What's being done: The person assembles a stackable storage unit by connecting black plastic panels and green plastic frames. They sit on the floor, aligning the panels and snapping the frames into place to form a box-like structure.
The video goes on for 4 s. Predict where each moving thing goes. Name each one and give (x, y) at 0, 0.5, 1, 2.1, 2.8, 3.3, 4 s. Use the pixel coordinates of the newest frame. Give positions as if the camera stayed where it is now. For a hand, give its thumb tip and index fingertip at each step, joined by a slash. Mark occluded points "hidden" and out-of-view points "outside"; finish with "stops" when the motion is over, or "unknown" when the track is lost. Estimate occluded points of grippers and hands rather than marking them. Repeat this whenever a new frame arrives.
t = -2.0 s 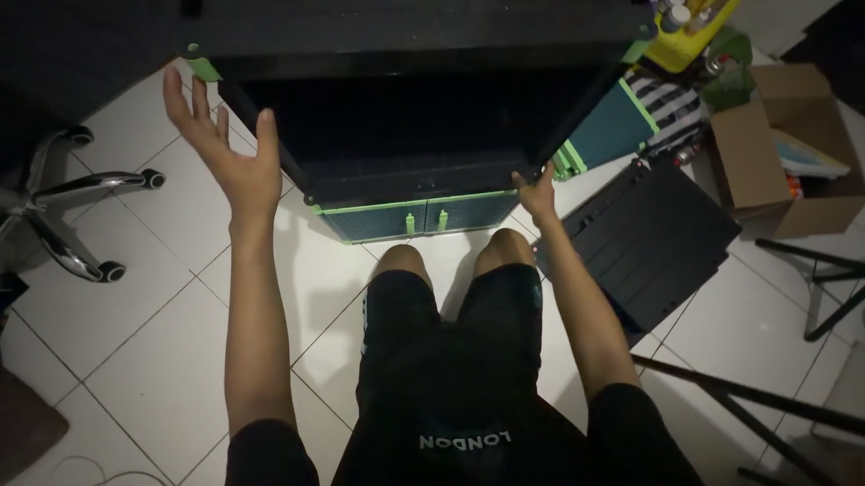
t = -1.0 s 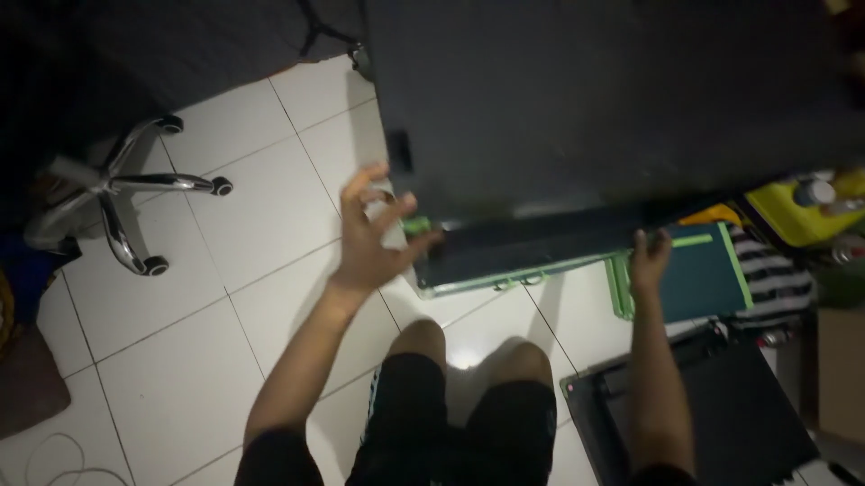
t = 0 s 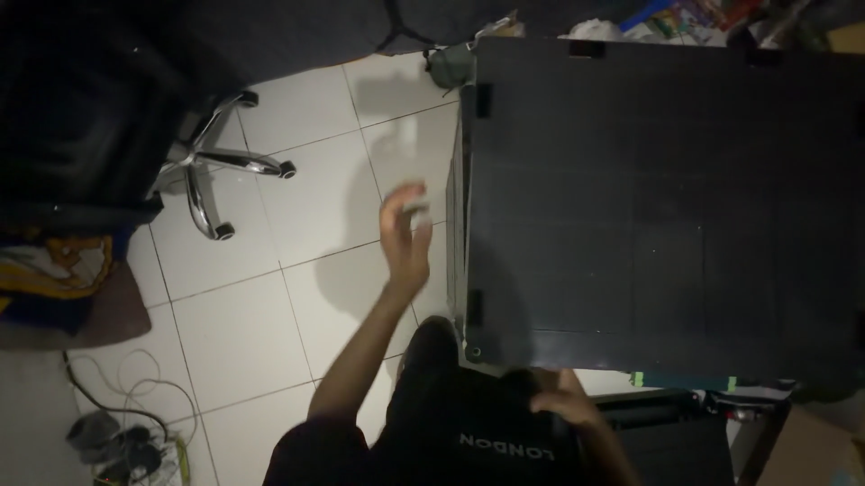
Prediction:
black plastic storage cabinet: (662, 209) (647, 208) (674, 271) (677, 254) (677, 263) (679, 266) (641, 256)
left hand: (426, 219)/(417, 193) (411, 65)/(431, 20) (454, 129)/(464, 93) (483, 163)/(469, 147) (480, 198)/(475, 153) (473, 197)/(465, 157) (507, 95)/(503, 80)
right hand: (531, 393)/(527, 367) (484, 337)/(475, 304) (572, 308)/(557, 269) (678, 394)/(643, 361) (511, 232)/(502, 188) (502, 223)/(497, 181) (563, 93)/(562, 74)

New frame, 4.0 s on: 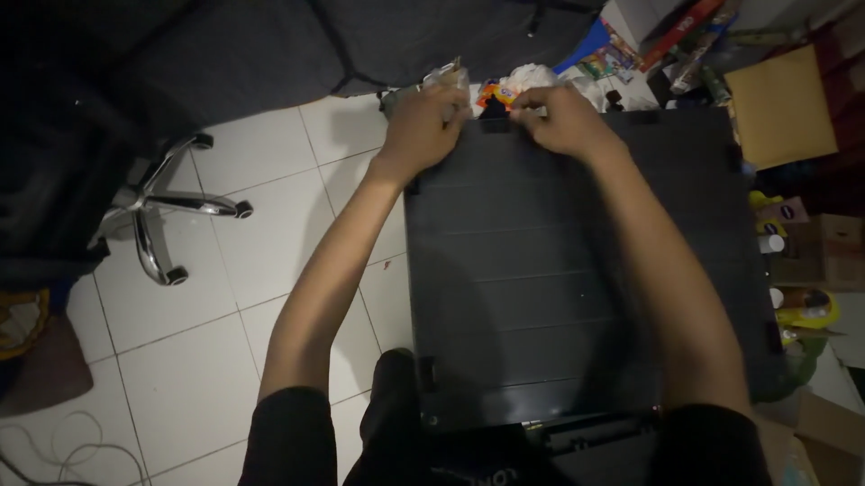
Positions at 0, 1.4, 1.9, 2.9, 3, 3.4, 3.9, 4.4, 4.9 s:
black plastic storage cabinet: (574, 263) (503, 263) (456, 239) (421, 216) (418, 204) (409, 181) (391, 158) (407, 179) (439, 187)
left hand: (466, 114)/(464, 104) (443, 105)/(436, 111) (590, 129)/(563, 140) (564, 119)/(536, 125) (564, 119)/(541, 123) (554, 141)/(536, 138) (536, 157)/(501, 102) (574, 227)/(564, 159) (500, 347)/(530, 283)
right hand: (512, 119)/(513, 107) (598, 123)/(602, 125) (583, 141)/(586, 154) (616, 174)/(612, 157) (611, 176)/(608, 162) (582, 205)/(592, 191) (529, 284)/(555, 211) (526, 323)/(571, 276) (513, 341)/(558, 296)

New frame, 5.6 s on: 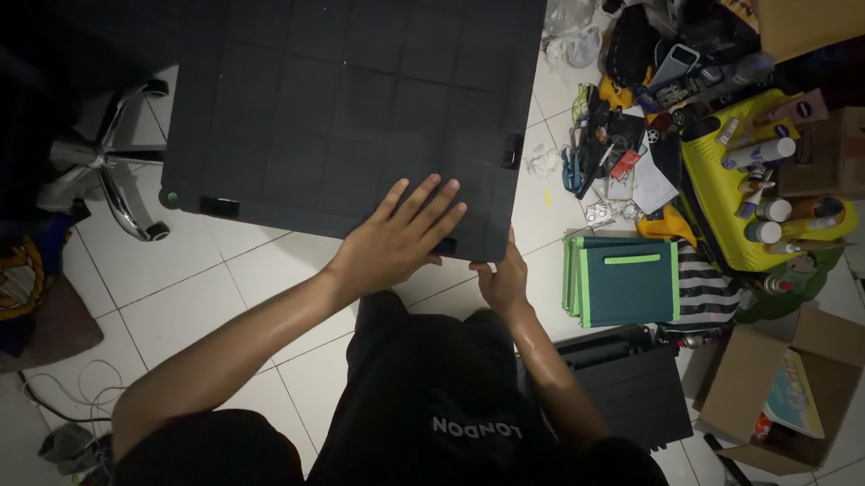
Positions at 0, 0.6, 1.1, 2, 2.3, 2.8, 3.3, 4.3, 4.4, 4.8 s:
black plastic storage cabinet: (354, 108) (338, 94) (343, 92) (380, 99) (440, 85) (439, 76) (448, 90) (445, 113) stops
left hand: (441, 267)/(461, 205) (421, 240)/(447, 185) (429, 255)/(446, 202) (441, 239)/(469, 201) (381, 241)/(363, 201) (252, 235)/(173, 180) (273, 251)/(209, 207) (357, 268)/(296, 249) (429, 269)/(403, 242) (545, 340)/(553, 323)
right hand: (472, 258)/(477, 239) (463, 241)/(477, 209) (534, 179)/(584, 126) (504, 76)/(536, 21) (476, 98)/(521, 27) (333, 244)/(283, 210) (251, 252)/(248, 181) (484, 273)/(485, 246) (524, 276)/(525, 254) (581, 321)/(586, 326)

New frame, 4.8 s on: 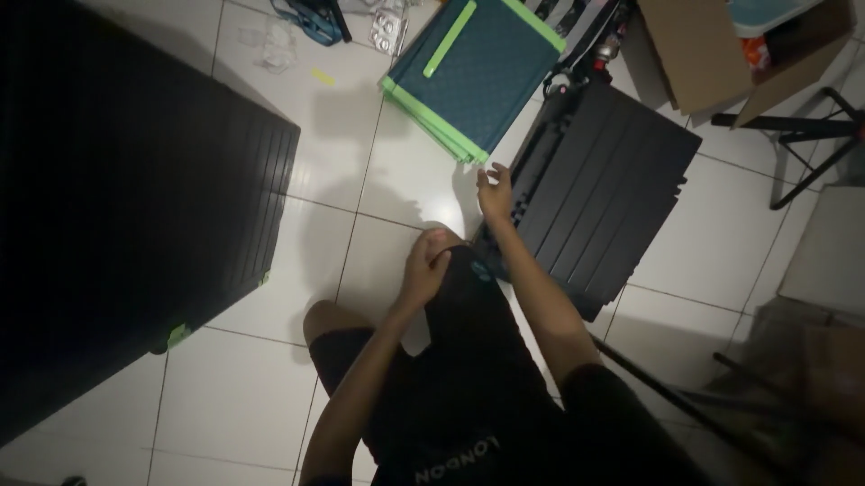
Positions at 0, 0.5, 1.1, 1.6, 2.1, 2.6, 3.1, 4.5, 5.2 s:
black plastic storage cabinet: (128, 203) (128, 203) (128, 203) (128, 203) (87, 266) (32, 439) outside stops
teal door panel with green trim: (476, 70) (479, 71) (390, 195) (364, 257) (357, 313) (374, 351) (374, 322) (465, 295) (416, 319)
left hand: (446, 252)/(440, 231) (430, 247)/(426, 236) (339, 253)/(338, 230) (368, 315)/(367, 298) (201, 278)/(127, 273) (304, 271)/(285, 248) (272, 338)/(254, 314) (513, 408)/(481, 356) (421, 403)/(390, 343)
right hand: (481, 172)/(493, 166) (491, 155)/(489, 157) (488, 236)/(480, 226) (455, 237)/(457, 219) (395, 316)/(403, 291) (363, 336)/(367, 314) (415, 297)/(425, 273) (429, 234)/(428, 202) (443, 255)/(399, 154)

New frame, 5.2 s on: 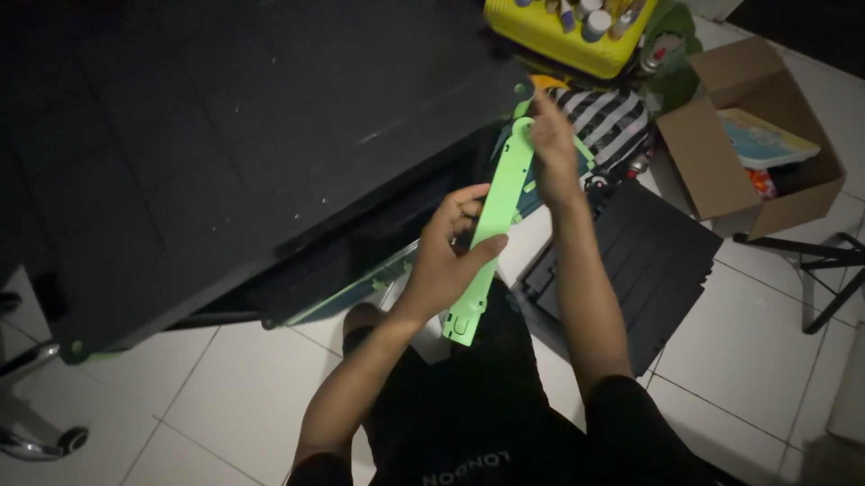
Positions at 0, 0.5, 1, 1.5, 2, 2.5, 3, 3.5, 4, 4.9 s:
teal door panel with green trim: (492, 227) (487, 214) (467, 211) (458, 211) (460, 213) (459, 211) (448, 215) (446, 216) (450, 222) (458, 236)
left hand: (504, 240)/(491, 189) (517, 135)/(516, 131) (509, 113)/(514, 125) (503, 115)/(506, 132) (496, 122)/(500, 139) (492, 117)/(497, 135) (470, 119)/(472, 137) (468, 114)/(465, 110) (467, 133)/(464, 113) (479, 152)/(471, 132)
right hand: (543, 119)/(520, 80) (536, 97)/(514, 72) (532, 102)/(512, 76) (524, 116)/(513, 81) (523, 115)/(511, 79) (515, 108)/(503, 76) (491, 114)/(476, 81) (482, 110)/(474, 79) (488, 111)/(480, 84) (503, 91)/(467, 91)

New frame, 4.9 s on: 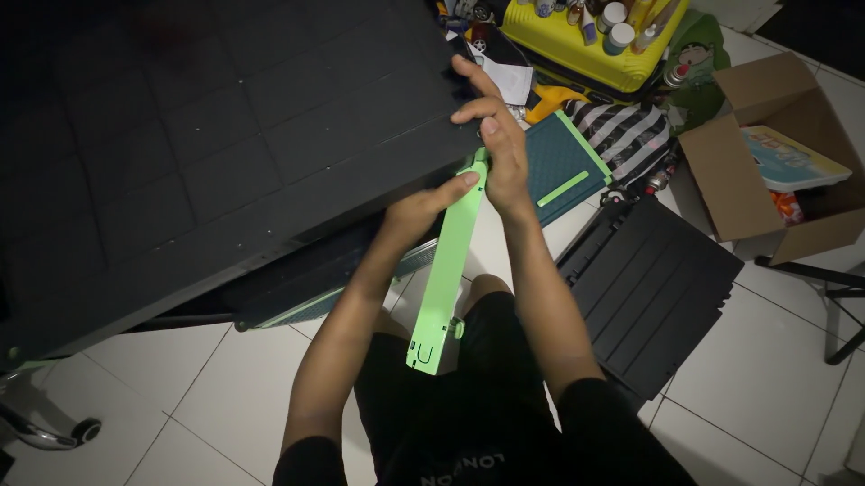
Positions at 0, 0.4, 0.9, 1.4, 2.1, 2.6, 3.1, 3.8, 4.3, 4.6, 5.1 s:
teal door panel with green trim: (449, 263) (452, 228) stops
teal door panel with green trim: (561, 166) (561, 166) (561, 166) (561, 166) (556, 144) (583, 202) (581, 286) (396, 382) (316, 393) (232, 428) (251, 391)
left hand: (468, 180)/(463, 158) (405, 238)/(402, 195) (528, 336)/(528, 327) (528, 246)/(526, 240) (501, 253)/(500, 251) (536, 259)/(521, 233) (519, 291)/(518, 258) (350, 359)/(349, 332) (343, 342)/(344, 328) (269, 321)/(266, 311) (274, 313)/(263, 303)
right hand: (488, 123)/(453, 120) (470, 252)/(502, 176) (526, 257)/(516, 246) (526, 228)/(524, 233) (523, 216)/(528, 215) (541, 289)/(533, 274) (566, 313)/(566, 299) (498, 356)/(481, 305) (373, 374)/(354, 326) (325, 365)/(297, 323) (283, 373)/(241, 333)

